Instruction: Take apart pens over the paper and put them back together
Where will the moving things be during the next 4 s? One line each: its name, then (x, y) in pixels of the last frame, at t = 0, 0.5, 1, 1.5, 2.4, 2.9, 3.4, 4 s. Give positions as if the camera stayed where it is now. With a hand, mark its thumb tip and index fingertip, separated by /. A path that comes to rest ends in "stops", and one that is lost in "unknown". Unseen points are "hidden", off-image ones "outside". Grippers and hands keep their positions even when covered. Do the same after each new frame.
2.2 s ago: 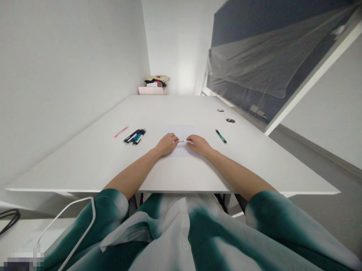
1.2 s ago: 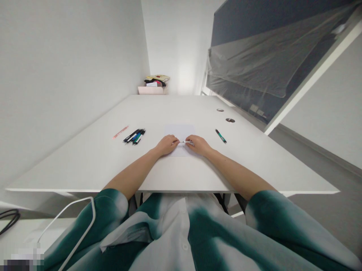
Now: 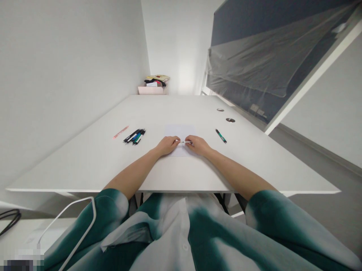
white pen grip section: (179, 143) (178, 144) (177, 143) (177, 142) (171, 140) (171, 140) (174, 142) (174, 143)
dark pen refill: hidden hidden hidden hidden (174, 139) (174, 139) (179, 142) (183, 141)
right hand: (186, 144)/(184, 142) (186, 144)/(183, 141) (187, 144)/(185, 141) (188, 144)/(183, 142) (193, 140)/(188, 137) (189, 141)/(186, 142) (184, 143)/(183, 143) (190, 143)/(189, 143)

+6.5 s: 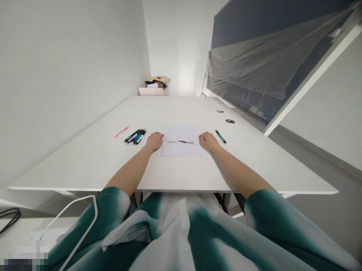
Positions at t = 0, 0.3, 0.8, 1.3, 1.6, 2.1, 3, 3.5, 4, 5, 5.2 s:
dark pen refill: (182, 141) (182, 141) (182, 141) (183, 142) (183, 141) (183, 142) (183, 142) (183, 141) (183, 141) (175, 138) (175, 138)
left hand: (160, 138)/(164, 136) (160, 138)/(164, 136) (167, 137)/(168, 136) (173, 142)/(174, 140) (172, 142)/(174, 140) (172, 143)/(172, 142) (172, 141)/(174, 141) (175, 142)/(177, 142) (177, 143)/(179, 142) (170, 139)/(172, 138) (170, 139)/(172, 138)
right hand: (200, 138)/(198, 138) (201, 138)/(198, 138) (199, 139)/(197, 137) (189, 143)/(187, 143) (188, 145)/(186, 144) (187, 144)/(187, 145) (188, 144)/(186, 144) (187, 143)/(185, 144) (189, 144)/(183, 141) (192, 141)/(189, 139) (188, 142)/(187, 142)

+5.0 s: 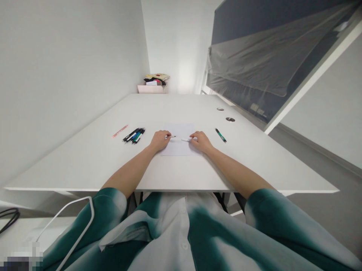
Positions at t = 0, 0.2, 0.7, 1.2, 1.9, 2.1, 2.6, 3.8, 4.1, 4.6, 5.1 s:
white pen grip section: (169, 136) (169, 136) (168, 137) (171, 138) (175, 140) stops
dark pen refill: (174, 136) (174, 136) (172, 137) (176, 139) (180, 140) (180, 139) (181, 140) hidden hidden hidden hidden
left hand: (170, 138)/(171, 137) (170, 138)/(171, 137) (167, 138)/(169, 137) (171, 139)/(172, 138) (174, 141)/(175, 141) (174, 141)/(176, 141) (175, 142)/(177, 141) stops
right hand: (192, 139)/(189, 138) (188, 141)/(186, 140) (192, 138)/(190, 138) (189, 141)/(187, 140) (188, 142)/(185, 141) stops

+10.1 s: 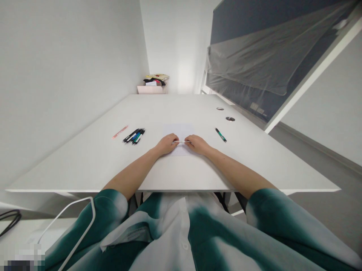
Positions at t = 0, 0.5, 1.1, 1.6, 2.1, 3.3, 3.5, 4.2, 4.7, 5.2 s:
white pen barrel: (184, 142) (184, 142) (184, 142) (190, 134) (192, 133) (203, 134) (204, 134) (199, 135) (207, 133) (199, 136)
white pen grip section: (179, 142) (179, 142) (179, 142) (179, 138) (181, 138) (193, 136) (195, 138) (193, 140) (196, 136) (187, 140)
left hand: (178, 143)/(178, 143) (178, 144)/(180, 143) (178, 143)/(179, 143) (178, 140)/(177, 142) (179, 141)/(178, 142) (179, 143)/(178, 139) (175, 144)/(173, 140) (175, 144)/(174, 140) (175, 144)/(174, 140) (185, 143)/(186, 142)
right hand: (185, 143)/(184, 142) (184, 143)/(184, 144) (184, 142)/(184, 143) (194, 129)/(195, 131) (201, 124)/(191, 131) (191, 133)/(190, 135) (191, 137)/(193, 137) (190, 141)/(192, 143) (192, 134)/(197, 137) (184, 139)/(186, 140)

